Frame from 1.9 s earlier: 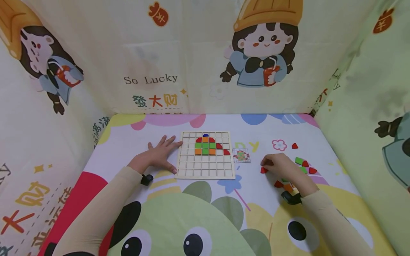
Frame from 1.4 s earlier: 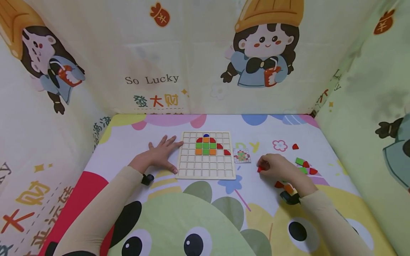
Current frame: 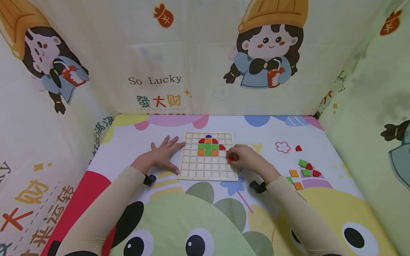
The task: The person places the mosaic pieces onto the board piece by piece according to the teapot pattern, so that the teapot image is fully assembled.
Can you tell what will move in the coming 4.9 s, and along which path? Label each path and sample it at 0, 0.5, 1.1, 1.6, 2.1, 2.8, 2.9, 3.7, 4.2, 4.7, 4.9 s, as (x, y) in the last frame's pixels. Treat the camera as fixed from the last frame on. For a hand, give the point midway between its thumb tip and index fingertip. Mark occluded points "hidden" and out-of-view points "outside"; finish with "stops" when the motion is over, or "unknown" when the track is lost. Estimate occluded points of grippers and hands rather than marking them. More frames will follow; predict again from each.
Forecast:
green square tile: (303, 164) (303, 164) (303, 164) (303, 164) (303, 164) hidden hidden (301, 162) (291, 159) (274, 156) (266, 154)
right hand: (229, 162) (228, 161) (230, 161) (244, 157) (262, 160) (293, 173) (296, 172) (302, 165) (291, 162) (273, 158) (265, 157)

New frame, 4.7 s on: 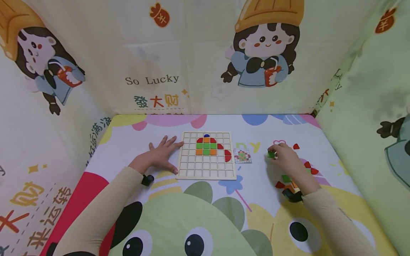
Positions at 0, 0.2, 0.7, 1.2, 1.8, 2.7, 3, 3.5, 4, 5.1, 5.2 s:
green square tile: (272, 154) (264, 153) (241, 151) (225, 152) (213, 157) stops
right hand: (271, 157) (263, 155) (239, 154) (224, 154) (213, 158) (214, 162) (218, 161) (242, 162) (211, 167) (272, 183) (278, 189)

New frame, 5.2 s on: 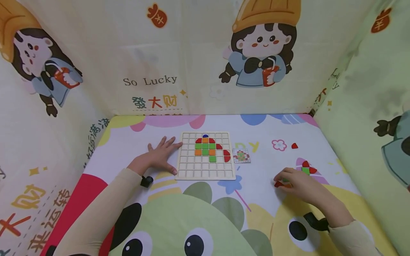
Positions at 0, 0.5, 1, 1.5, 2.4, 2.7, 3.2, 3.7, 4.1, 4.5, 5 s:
orange square tile: hidden (288, 187) (281, 176) (261, 164) (228, 160) (217, 159) (206, 159) stops
right hand: (277, 188) (287, 194) (278, 181) (260, 167) (226, 163) (215, 162) (203, 161) (202, 162) (202, 162) (208, 162) (221, 164)

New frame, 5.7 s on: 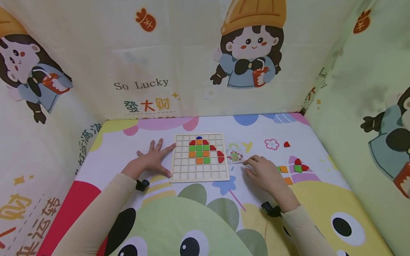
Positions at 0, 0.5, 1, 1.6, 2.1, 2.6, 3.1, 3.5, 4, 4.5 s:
green square tile: (277, 169) (277, 170) (276, 170) (273, 169) (265, 165) (252, 159) (236, 156) (226, 156) (209, 157) (197, 158)
right hand: (245, 170) (266, 172) (277, 173) (273, 173) (266, 168) (253, 161) (238, 159) (227, 158) (210, 159) (197, 160)

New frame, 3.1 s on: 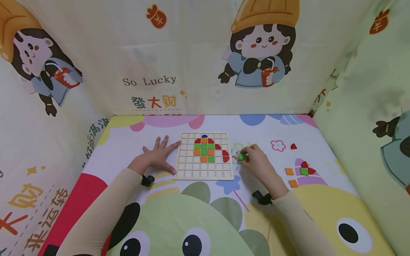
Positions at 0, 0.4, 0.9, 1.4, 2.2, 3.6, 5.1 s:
green square tile: (242, 156) (232, 156) (214, 156) (202, 156) (197, 158) stops
right hand: (244, 159) (233, 158) (216, 158) (202, 158) (195, 161) (240, 164) (268, 186)

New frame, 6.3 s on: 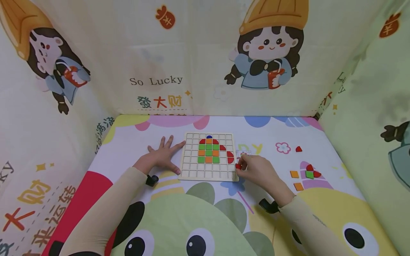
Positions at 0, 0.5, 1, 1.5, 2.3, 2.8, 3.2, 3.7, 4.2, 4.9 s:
red quarter-circle tile: (238, 166) (217, 161) (203, 159) (194, 159) stops
right hand: (239, 171) (216, 165) (201, 161) (192, 160) (193, 160) (192, 160) (193, 160) (200, 159) (222, 159) (262, 161)

